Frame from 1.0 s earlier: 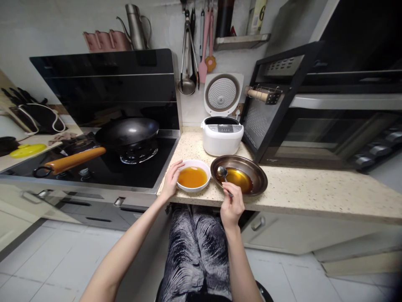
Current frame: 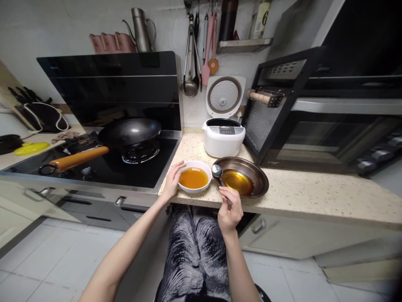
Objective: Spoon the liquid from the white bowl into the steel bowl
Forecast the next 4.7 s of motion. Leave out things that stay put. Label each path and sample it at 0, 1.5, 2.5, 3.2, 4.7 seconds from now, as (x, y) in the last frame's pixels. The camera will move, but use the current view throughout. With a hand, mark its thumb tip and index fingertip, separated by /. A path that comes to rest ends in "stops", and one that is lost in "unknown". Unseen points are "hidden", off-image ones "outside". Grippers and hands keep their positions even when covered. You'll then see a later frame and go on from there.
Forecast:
metal spoon: (221, 180) (205, 183) (228, 180) (227, 180) (205, 183)
right hand: (224, 196)/(220, 192) (214, 191)/(209, 191) (235, 191)/(231, 189) (227, 195)/(216, 187) (210, 188)/(206, 186)

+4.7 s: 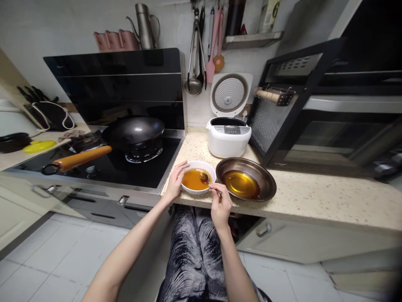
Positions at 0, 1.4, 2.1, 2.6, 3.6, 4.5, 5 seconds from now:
metal spoon: (209, 185) (234, 182) (229, 183) (218, 181) (209, 183) (217, 182) (232, 184)
right hand: (215, 190)/(210, 188) (239, 192)/(236, 188) (232, 197)/(221, 188) (227, 194)/(222, 193) (215, 189)/(211, 189) (226, 194)/(223, 193) (237, 194)/(234, 191)

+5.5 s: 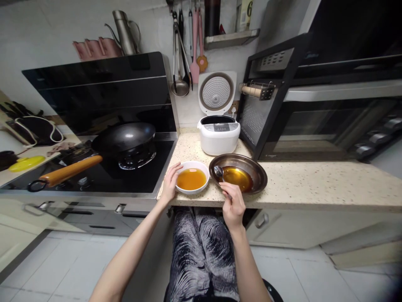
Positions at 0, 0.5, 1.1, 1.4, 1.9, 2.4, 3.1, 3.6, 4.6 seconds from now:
metal spoon: (222, 179) (222, 179) (222, 179) (226, 180) (199, 184) (200, 183) (206, 181) (217, 180) (222, 179)
right hand: (225, 192)/(219, 187) (226, 192)/(219, 187) (228, 193)/(224, 190) (230, 190)/(225, 187) (206, 190)/(201, 189) (207, 187)/(203, 186) (216, 187)/(212, 188) (229, 188)/(226, 188) (223, 191)/(217, 188)

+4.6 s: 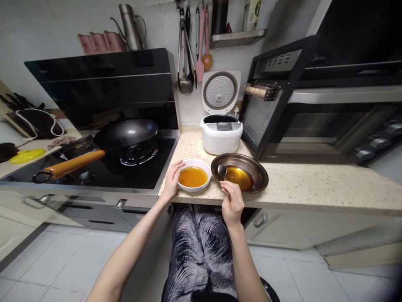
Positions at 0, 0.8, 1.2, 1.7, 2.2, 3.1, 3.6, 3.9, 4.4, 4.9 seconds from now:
metal spoon: (224, 177) (215, 179) (202, 181) (201, 182) (202, 182) (214, 179) (225, 178) stops
right hand: (225, 190)/(219, 186) (219, 194)/(214, 191) (204, 192)/(197, 190) (205, 189)/(200, 188) (208, 188)/(203, 189) (222, 188)/(218, 188) (232, 187)/(229, 187) (228, 189)/(223, 185) (225, 191)/(216, 183) (225, 190)/(217, 183)

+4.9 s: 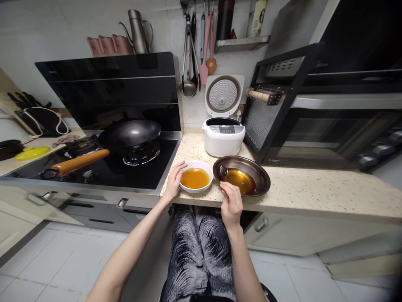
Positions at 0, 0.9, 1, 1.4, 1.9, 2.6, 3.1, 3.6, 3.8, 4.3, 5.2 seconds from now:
metal spoon: (225, 179) (203, 183) (203, 183) (203, 183) (205, 183) (215, 180) (227, 179) (225, 179) (227, 178) (208, 182) (203, 183)
right hand: (226, 192)/(219, 185) (207, 191)/(202, 189) (207, 190)/(202, 188) (210, 189)/(206, 189) (213, 191)/(208, 192) (225, 190)/(221, 190) (230, 190)/(226, 187) (227, 191)/(219, 185) (228, 191)/(222, 185) (213, 192)/(208, 191) (212, 189)/(207, 188)

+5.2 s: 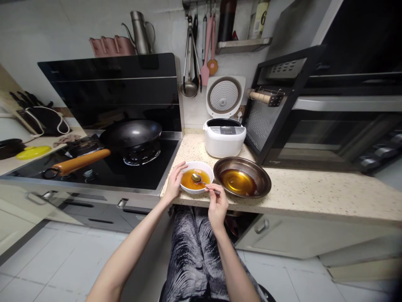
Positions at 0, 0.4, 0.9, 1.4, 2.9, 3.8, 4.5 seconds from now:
metal spoon: (203, 184) (206, 184) (217, 180) (229, 181) (208, 183) (205, 183) (216, 182)
right hand: (212, 190)/(208, 189) (216, 191)/(211, 191) (228, 191)/(224, 190) (235, 191)/(231, 189) (214, 193)/(209, 192) (213, 190)/(208, 191) (227, 191)/(222, 191)

